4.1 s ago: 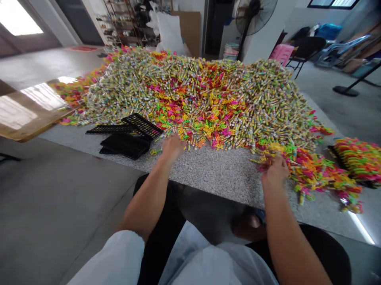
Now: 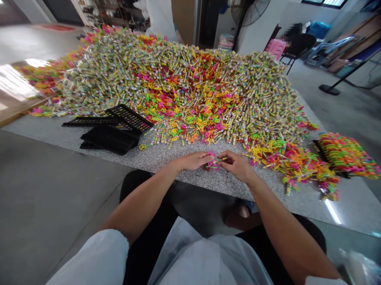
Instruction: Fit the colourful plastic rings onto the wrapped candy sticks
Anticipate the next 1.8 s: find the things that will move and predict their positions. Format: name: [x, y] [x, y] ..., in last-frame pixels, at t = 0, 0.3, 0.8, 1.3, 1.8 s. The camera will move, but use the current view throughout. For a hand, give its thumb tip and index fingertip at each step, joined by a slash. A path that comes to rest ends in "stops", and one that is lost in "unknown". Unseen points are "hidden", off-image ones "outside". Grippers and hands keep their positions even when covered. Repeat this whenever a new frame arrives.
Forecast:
wrapped candy stick: [221, 159] [220, 164] [221, 165] [267, 158] hidden
pink plastic ring: [211, 160] [212, 165] [214, 167] hidden hidden
left hand: [215, 157]/[213, 164] [218, 159]/[213, 170] [221, 161]/[216, 172] [187, 135]/[187, 135] [197, 148]/[197, 147]
right hand: [218, 163]/[218, 158] [222, 166]/[218, 161] [222, 169]/[220, 162] [276, 149]/[268, 151] [217, 144]/[217, 138]

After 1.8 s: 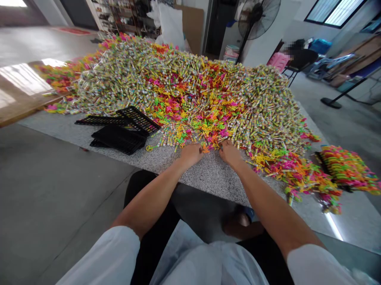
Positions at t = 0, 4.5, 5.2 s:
right hand: [222, 149]/[221, 143] [254, 184]/[254, 186] [254, 185]/[254, 187]

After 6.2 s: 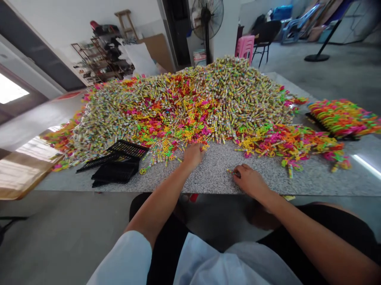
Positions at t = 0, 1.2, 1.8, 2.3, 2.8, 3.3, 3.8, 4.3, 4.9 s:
wrapped candy stick: [230, 170] [220, 161] [221, 160] [221, 166] [222, 167] hidden hidden hidden hidden
pink and yellow plastic rings: [204, 146] [207, 159] [211, 162] [213, 166] [216, 167] [268, 137] hidden hidden hidden
wrapped candy stick: hidden hidden hidden hidden hidden hidden [188, 159] [201, 150] [205, 154]
yellow plastic ring: hidden hidden hidden hidden hidden hidden hidden [181, 146] [201, 148]
green plastic ring: hidden hidden hidden hidden hidden hidden hidden [185, 153] [202, 155]
left hand: [204, 151]/[201, 149] [213, 163]/[211, 161] [214, 166]/[215, 166] [215, 161]/[214, 167] [217, 162]/[216, 169] [178, 148]/[179, 148] [168, 154]/[167, 153] [182, 149]/[181, 148] [199, 154]/[201, 149]
right hand: [236, 174]/[235, 173] [217, 163]/[218, 160] [218, 162]/[220, 161] [220, 169]/[218, 165] [220, 168]/[220, 167] [260, 137]/[264, 135] [190, 163]/[190, 161] [201, 154]/[203, 153] [206, 155]/[207, 153]

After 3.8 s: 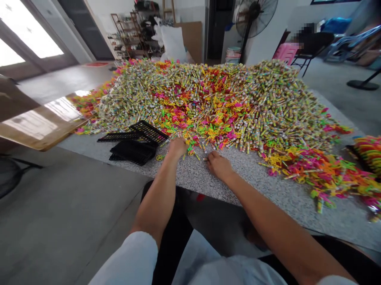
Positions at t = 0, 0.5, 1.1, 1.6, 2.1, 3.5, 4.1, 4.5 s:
wrapped candy stick: [207, 157] [228, 153] [233, 159] [234, 160] [238, 162] [240, 162] [239, 166] [261, 160]
yellow plastic ring: hidden [208, 143] [230, 150] [232, 153] [234, 155] [240, 156] [240, 161] hidden
green plastic ring: hidden [210, 151] [228, 158] [229, 159] [230, 159] [233, 157] hidden hidden
left hand: [187, 146]/[185, 145] [209, 146]/[207, 144] [228, 156]/[229, 152] [229, 158]/[228, 151] [231, 158]/[230, 158] [234, 158]/[235, 167] [239, 164]/[239, 174] [190, 149]/[193, 142]
right hand: [208, 162]/[208, 159] [228, 156]/[229, 156] [234, 160]/[234, 157] [236, 161]/[234, 158] [240, 162]/[237, 159] [242, 164]/[237, 159] [242, 169]/[239, 165] [266, 150]/[263, 149]

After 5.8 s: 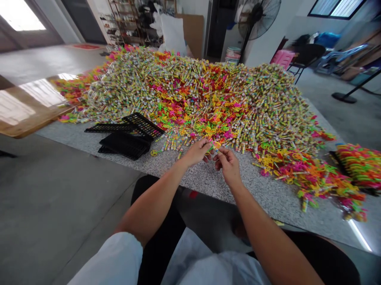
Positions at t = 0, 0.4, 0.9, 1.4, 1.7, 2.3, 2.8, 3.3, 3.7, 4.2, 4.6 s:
wrapped candy stick: [218, 152] [218, 154] [221, 159] [267, 162] hidden hidden hidden hidden hidden hidden hidden
orange and pink plastic rings: [215, 145] [218, 146] [221, 153] hidden hidden hidden hidden hidden hidden hidden hidden
wrapped candy stick: hidden hidden hidden hidden hidden [231, 155] [229, 155] [228, 159] [231, 162] stops
orange plastic ring: hidden hidden hidden hidden hidden [224, 160] [209, 147] [224, 152] [227, 156] stops
pink plastic ring: hidden hidden hidden hidden hidden hidden [206, 158] [216, 160] [221, 163] [224, 166] [223, 166]
left hand: [213, 144]/[212, 148] [215, 146]/[214, 149] [221, 152]/[221, 155] [200, 135]/[200, 132] [222, 142]/[220, 139] [220, 161]/[223, 158] [213, 147]/[212, 149] [221, 151]/[219, 154] [225, 155]/[221, 157] [226, 160]/[229, 150] [226, 159]/[224, 156]
right hand: [220, 153]/[219, 151] [220, 156]/[216, 151] [223, 162]/[219, 157] [276, 155]/[272, 154] [229, 148]/[225, 143] [229, 157]/[231, 154] [231, 158]/[232, 160] [231, 159]/[230, 158] [231, 162]/[230, 161] stops

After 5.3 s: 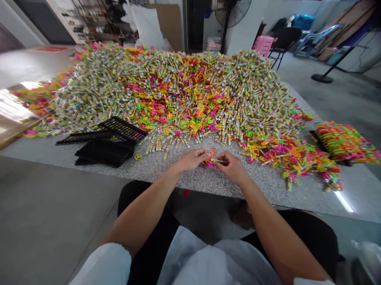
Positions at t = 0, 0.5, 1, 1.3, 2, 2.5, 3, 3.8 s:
wrapped candy stick: [218, 161] [218, 159] [217, 162] [217, 163] [252, 146] hidden hidden hidden
pink plastic ring: [210, 164] [212, 164] [210, 167] [210, 169] [251, 158] hidden hidden hidden
wrapped candy stick: hidden hidden hidden hidden hidden [219, 138] [211, 148] [219, 153]
yellow and red plastic rings: hidden hidden hidden hidden hidden hidden [201, 145] [208, 153]
left hand: [212, 155]/[210, 159] [213, 154]/[211, 160] [213, 153]/[213, 158] [215, 155]/[215, 162] [196, 131]/[194, 128] [187, 132]/[185, 127] [204, 149]/[202, 142] [207, 157]/[210, 151]
right hand: [214, 163]/[218, 161] [217, 161]/[214, 156] [215, 164]/[213, 161] [215, 165]/[212, 162] [259, 134]/[252, 138] [219, 145]/[222, 143] [212, 152]/[213, 150] [219, 153]/[218, 152]

